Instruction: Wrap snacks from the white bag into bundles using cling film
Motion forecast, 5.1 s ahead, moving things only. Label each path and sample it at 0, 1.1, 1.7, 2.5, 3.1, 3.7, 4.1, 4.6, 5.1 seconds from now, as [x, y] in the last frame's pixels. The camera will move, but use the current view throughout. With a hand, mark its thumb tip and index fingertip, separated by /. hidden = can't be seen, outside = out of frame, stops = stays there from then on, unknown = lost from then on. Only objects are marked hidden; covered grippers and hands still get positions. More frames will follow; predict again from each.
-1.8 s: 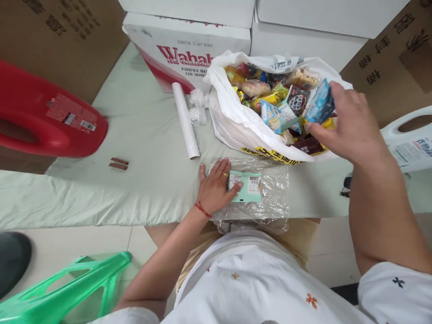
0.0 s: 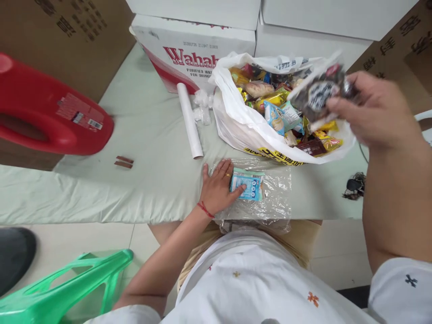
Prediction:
clear cling film sheet: [266, 193] [266, 193] [256, 194] [254, 193] [264, 195] [259, 199] [267, 200] [262, 194] [263, 195]
dark brown and white snack packet: [321, 93] [241, 188] [239, 186] [240, 191] [246, 191] [249, 191] [252, 190] [250, 190] [255, 188]
left hand: [243, 184]/[236, 165] [223, 176]/[232, 169] [231, 162]/[230, 154] [235, 162]/[234, 167] [240, 196]/[243, 201] [248, 199]/[248, 200] [255, 203]/[259, 192] [257, 194]/[253, 181] [255, 196]/[260, 194]
right hand: [318, 108]/[320, 92] [249, 183]/[244, 175] [242, 198]/[236, 175] [238, 205]/[237, 181] [242, 195]/[239, 189] [261, 185]/[250, 178] [250, 170]/[244, 172] [261, 190]/[251, 180] [269, 196]/[260, 184]

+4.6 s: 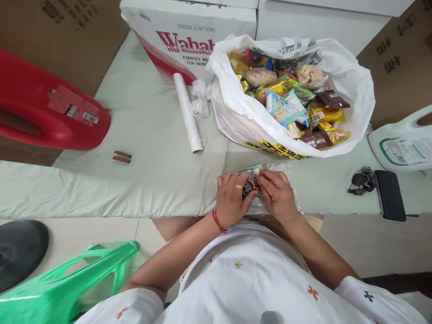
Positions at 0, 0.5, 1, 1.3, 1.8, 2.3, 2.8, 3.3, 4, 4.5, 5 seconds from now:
clear cling film sheet: [262, 189] [262, 190] [271, 192] [270, 191] [271, 193] [253, 193] [248, 188] [243, 183] stops
mint green snack packet: [252, 168] [244, 172] [246, 170] [246, 169] [252, 171] [248, 172] hidden hidden hidden hidden hidden
left hand: [257, 189]/[253, 175] [255, 191]/[260, 189] [254, 192]/[262, 186] [253, 191]/[261, 187] [256, 192]/[260, 189] [241, 189]/[258, 188] [249, 208]/[238, 175] [222, 176]/[217, 175] [216, 176]/[203, 177] [228, 183]/[224, 184] [218, 177]/[212, 181]
right hand: [261, 185]/[252, 175] [269, 191]/[261, 179] [281, 168]/[275, 164] [301, 176]/[293, 173] [262, 222]/[258, 217] [253, 178]/[247, 177] [248, 172]/[246, 174] stops

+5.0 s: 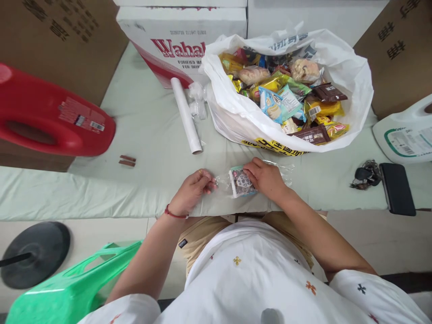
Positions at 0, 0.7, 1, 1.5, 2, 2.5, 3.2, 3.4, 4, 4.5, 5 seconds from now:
clear cling film sheet: [239, 182] [240, 182] [241, 182] [242, 182] [240, 181] [240, 181] [240, 183] [240, 183] [250, 181] [263, 183] [266, 183]
dark brown and white snack packet: [242, 182] [242, 182] [241, 182] [241, 182] [240, 181] [240, 181] [239, 183] [239, 183] [246, 182] [252, 181] [254, 182]
left hand: [216, 176]/[211, 181] [203, 180]/[203, 177] [223, 187]/[232, 186] [243, 212]/[236, 192] [219, 179]/[216, 183] [224, 177]/[223, 169] [217, 177]/[214, 180] [224, 174]/[218, 179] [239, 182]/[245, 179] [252, 180]/[249, 179] [250, 178]/[258, 167]
right hand: [246, 170]/[245, 171] [245, 170]/[245, 171] [245, 171]/[245, 171] [244, 171]/[244, 172] [244, 171]/[244, 173] [244, 171]/[243, 171] [243, 177]/[231, 176] [242, 177]/[233, 177] [251, 169]/[248, 156] [267, 169]/[257, 165] [286, 180]/[275, 179]

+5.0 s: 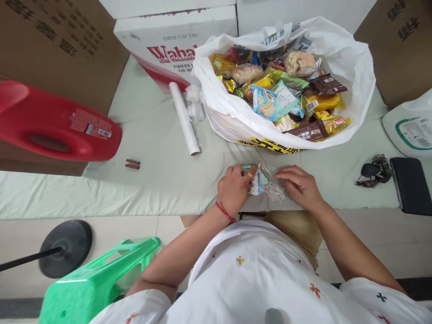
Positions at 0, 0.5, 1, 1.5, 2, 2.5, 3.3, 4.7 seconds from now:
right hand: [283, 179]/[272, 178] [271, 184]/[273, 187] [289, 175]/[292, 175] [281, 189]/[277, 200] [290, 196]/[288, 183] [292, 185]/[290, 187] [291, 162]/[292, 165] [270, 172]/[280, 175]

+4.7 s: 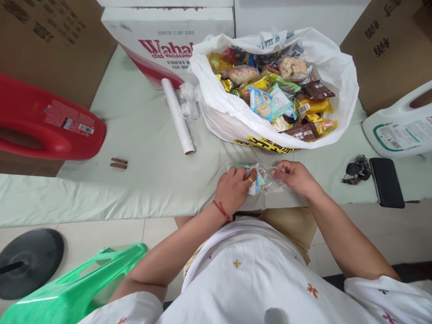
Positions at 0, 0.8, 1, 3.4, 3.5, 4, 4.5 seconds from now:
clear cling film sheet: [262, 178] [240, 178] [242, 175] hidden hidden hidden hidden
dark brown and white snack packet: [251, 180] [237, 179] [240, 178] hidden hidden hidden hidden
left hand: [247, 179]/[254, 171] [221, 177]/[227, 161] [239, 202]/[246, 175] [198, 174]/[200, 179] [184, 167]/[187, 172] [191, 141]/[171, 128] [193, 109]/[192, 107]
right hand: [266, 171]/[275, 174] [238, 192]/[240, 170] [240, 191]/[240, 172] [334, 140]/[328, 148] [323, 161]/[318, 165] [299, 189]/[296, 186] [298, 189]/[294, 188]

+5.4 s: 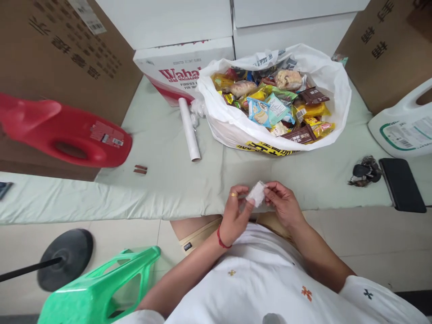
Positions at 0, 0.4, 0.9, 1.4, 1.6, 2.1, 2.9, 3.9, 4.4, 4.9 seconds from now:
small folded wad of cling film: [256, 194] [248, 191] [246, 185] [240, 180] [241, 179] [251, 174] [262, 183] [253, 176] [263, 171] [253, 173]
left hand: [254, 197]/[250, 191] [245, 183]/[245, 191] [248, 187]/[247, 190] [241, 178]/[240, 187] [241, 178]/[238, 187] [250, 178]/[244, 176] [251, 186]/[248, 179] [241, 174]/[238, 180] [252, 185]/[245, 191] [253, 183]/[246, 190]
right hand: [263, 189]/[263, 190] [258, 182]/[259, 184] [255, 179]/[249, 181] [256, 172]/[257, 177] [254, 173]/[254, 177] [257, 170]/[258, 174] [266, 171]/[266, 176] [276, 172]/[265, 175] [266, 177]/[270, 182] [268, 175]/[269, 185]

